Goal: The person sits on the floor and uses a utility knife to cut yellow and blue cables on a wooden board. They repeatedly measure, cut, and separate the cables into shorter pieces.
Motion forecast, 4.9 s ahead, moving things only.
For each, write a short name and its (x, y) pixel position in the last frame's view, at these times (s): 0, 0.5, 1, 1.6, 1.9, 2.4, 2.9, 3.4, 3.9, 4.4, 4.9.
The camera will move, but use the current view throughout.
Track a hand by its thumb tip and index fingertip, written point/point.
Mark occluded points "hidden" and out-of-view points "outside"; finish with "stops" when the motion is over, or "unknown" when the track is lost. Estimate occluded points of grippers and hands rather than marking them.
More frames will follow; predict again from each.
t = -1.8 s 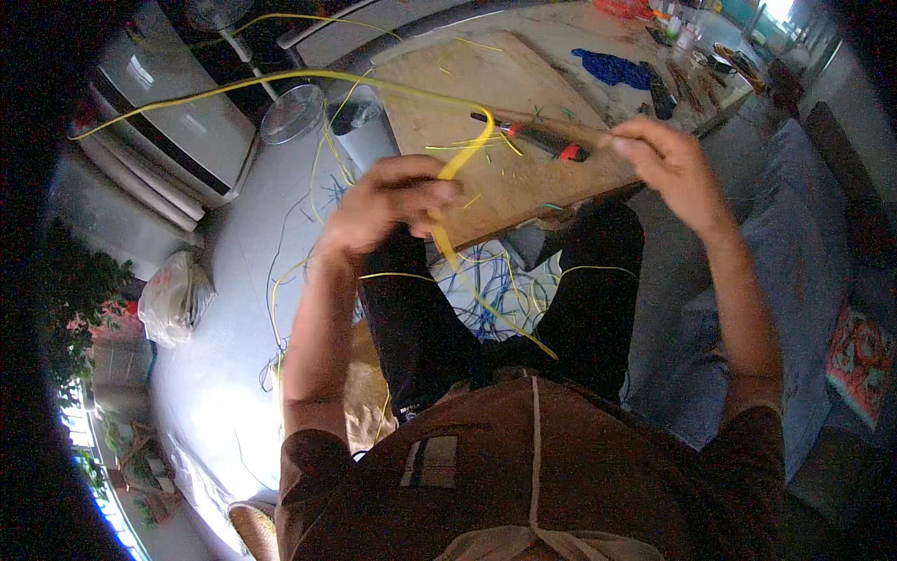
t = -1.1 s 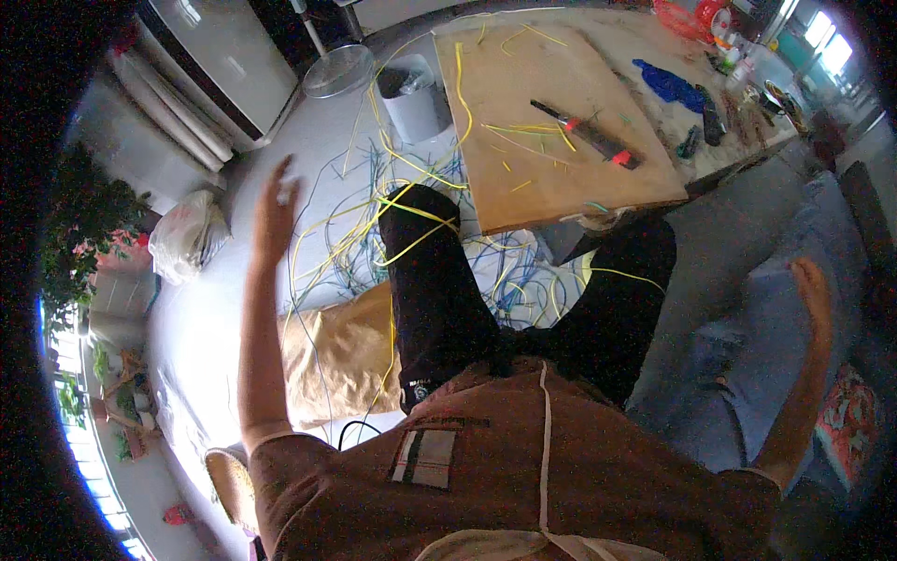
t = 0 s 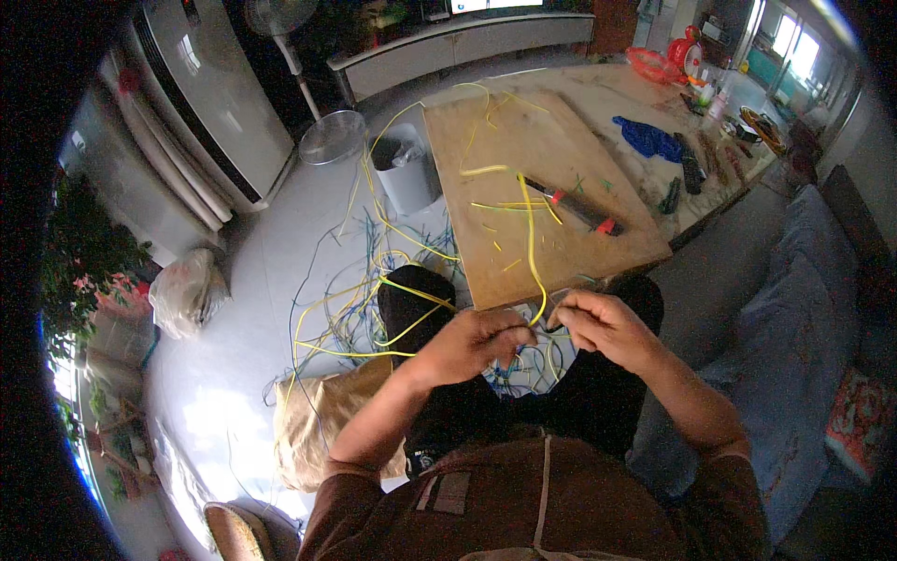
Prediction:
yellow cable sheath: (530, 231) (486, 157) (511, 156) (546, 173) (516, 156) (523, 162) (457, 170) (525, 202) (522, 218) (359, 250) (382, 284)
bare copper wire: (549, 330) (692, 242) (654, 306) (628, 354) (616, 359) (592, 289) (609, 344) (638, 359) (631, 299) (668, 248) (636, 262)
left hand: (516, 329)/(520, 328) (274, 233)/(271, 224) (545, 261)/(555, 251) (607, 331)/(610, 327) (541, 319)/(550, 317) (475, 279)/(493, 260) (398, 212)/(399, 201) (601, 303)/(601, 297) (571, 340)/(581, 330) (254, 243)/(257, 233) (488, 310)/(495, 290)
right hand: (565, 317)/(561, 326) (744, 352)/(736, 355) (724, 423)/(716, 421) (657, 334)/(648, 317) (607, 316)/(595, 319) (614, 321)/(595, 318) (665, 408)/(648, 391) (701, 449)/(690, 434) (648, 309)/(640, 331) (734, 339)/(737, 326) (766, 373)/(768, 368)

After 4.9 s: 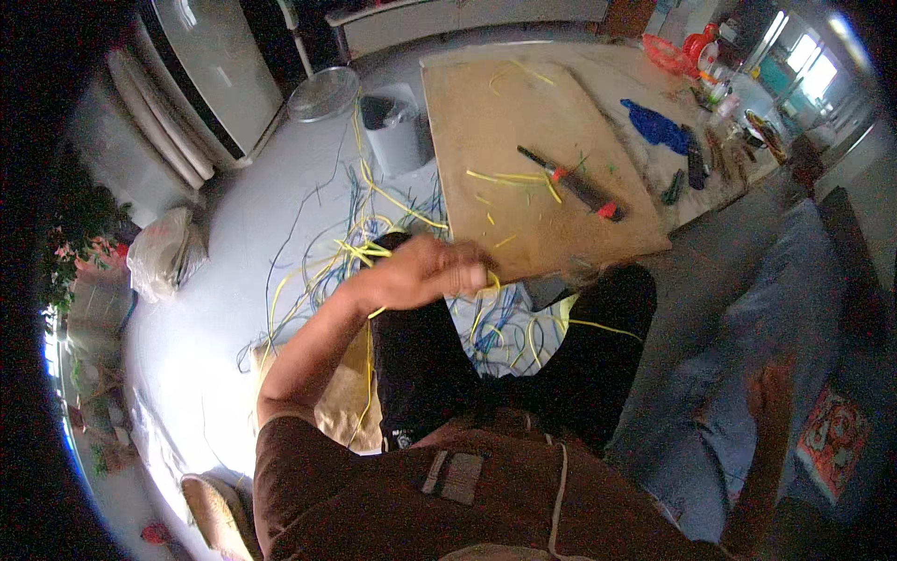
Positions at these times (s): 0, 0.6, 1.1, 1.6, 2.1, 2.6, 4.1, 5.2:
yellow cable sheath: (367, 252) (418, 203) (394, 171) (378, 232) (392, 279) (408, 177) (396, 240) (414, 250)
bare copper wire: (641, 252) (586, 271) (550, 255) (611, 290) (568, 293) (586, 366) (514, 339) (522, 353)
left hand: (482, 289)/(490, 267) (545, 295)/(563, 280) (507, 259)/(511, 248) (275, 223)/(281, 223) (348, 256)/(340, 245) (440, 208)/(455, 207) (489, 299)/(487, 313) (406, 288)/(411, 279)
right hand: (755, 381)/(756, 377) (581, 305)/(581, 315) (561, 244)/(556, 254) (668, 328)/(662, 334) (710, 346)/(705, 356) (688, 407)/(680, 396) (516, 359)/(502, 362) (525, 364)/(528, 361)

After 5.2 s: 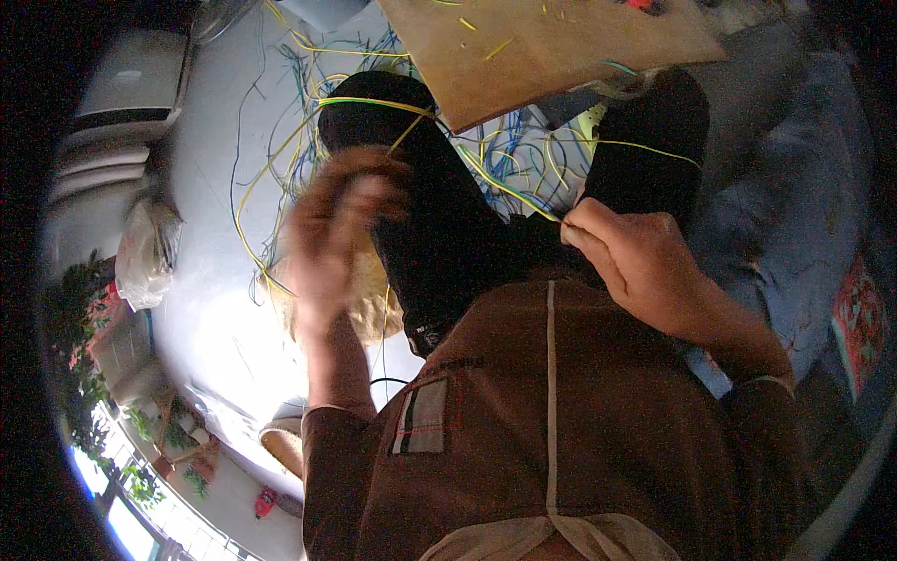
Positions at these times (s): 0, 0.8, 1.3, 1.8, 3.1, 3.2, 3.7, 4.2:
bare copper wire: (563, 222) (565, 219) (558, 209) (612, 261) (588, 173) (586, 172) (665, 216) (762, 126)
left hand: (358, 174)/(363, 155) (511, 187)/(527, 162) (538, 195)/(542, 184) (608, 266)/(607, 248) (582, 171)/(589, 161) (572, 168)/(578, 161) (553, 151)/(580, 147) (580, 179)/(588, 168)
right hand: (573, 240)/(575, 232) (584, 230)/(569, 235) (568, 231)/(566, 236) (631, 274)/(604, 304) (594, 190)/(610, 173) (588, 196)/(601, 178) (628, 125)/(615, 125) unknown

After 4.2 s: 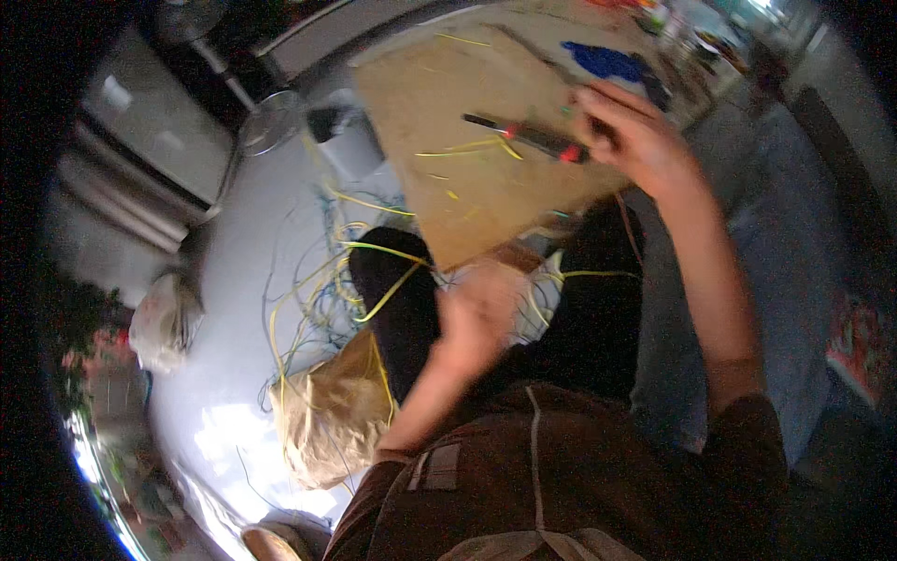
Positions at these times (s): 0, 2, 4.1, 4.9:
bare copper wire: (624, 217) hidden hidden (486, 35)
left hand: (514, 286)/(519, 278) (186, 9)/(193, 0) unknown
right hand: (594, 94)/(580, 104) (817, 33)/(825, 82) (703, 73)/(681, 79) (787, 171)/(780, 179)

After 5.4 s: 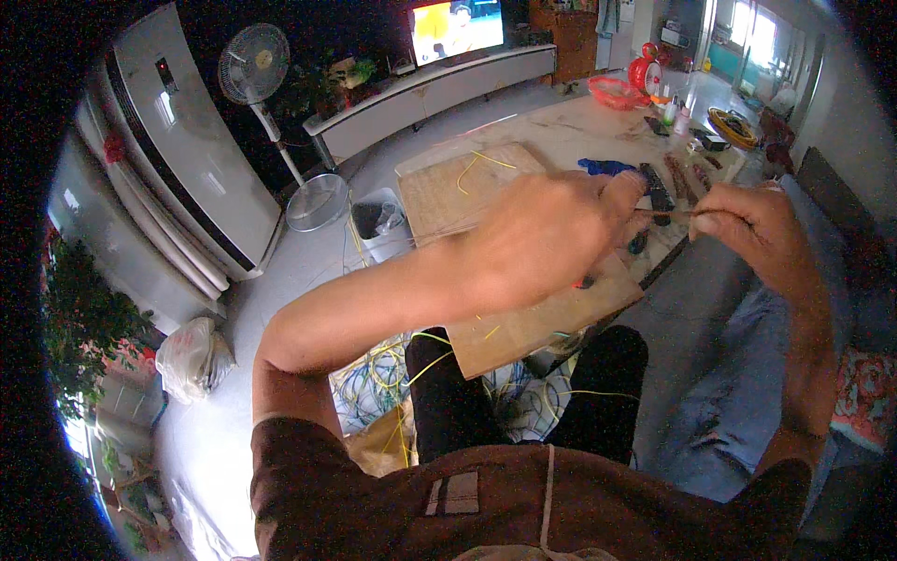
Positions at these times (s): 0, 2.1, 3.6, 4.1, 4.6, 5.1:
bare copper wire: (670, 213) hidden (527, 164) (604, 228) (618, 297) (705, 311)
left hand: (625, 233)/(621, 189) (785, 159)/(779, 180) (237, 32)/(241, 42) (343, 216)/(393, 234) (577, 315)/(569, 288) (669, 347)/(650, 326)
right hand: (705, 221)/(704, 220) (827, 96)/(828, 79) (671, 297)/(675, 289) (693, 254)/(709, 251) (647, 304)/(664, 288) (783, 242)/(763, 236)

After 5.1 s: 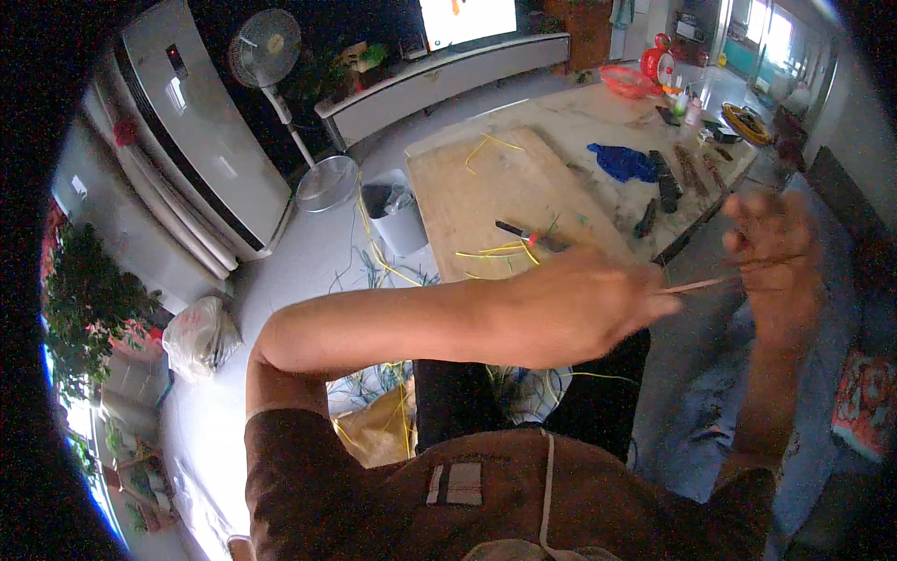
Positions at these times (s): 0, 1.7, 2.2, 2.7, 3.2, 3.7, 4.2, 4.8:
bare copper wire: (701, 283) (645, 234) (597, 152) (492, 127) (477, 123) (419, 219) (540, 185) (544, 184)
right hand: (780, 216)/(759, 210) (638, 74)/(592, 91) (596, 234)/(588, 217) (593, 270)/(587, 268) (615, 208)/(614, 225) (558, 240)/(554, 245) (611, 235)/(601, 224) (644, 274)/(632, 271)

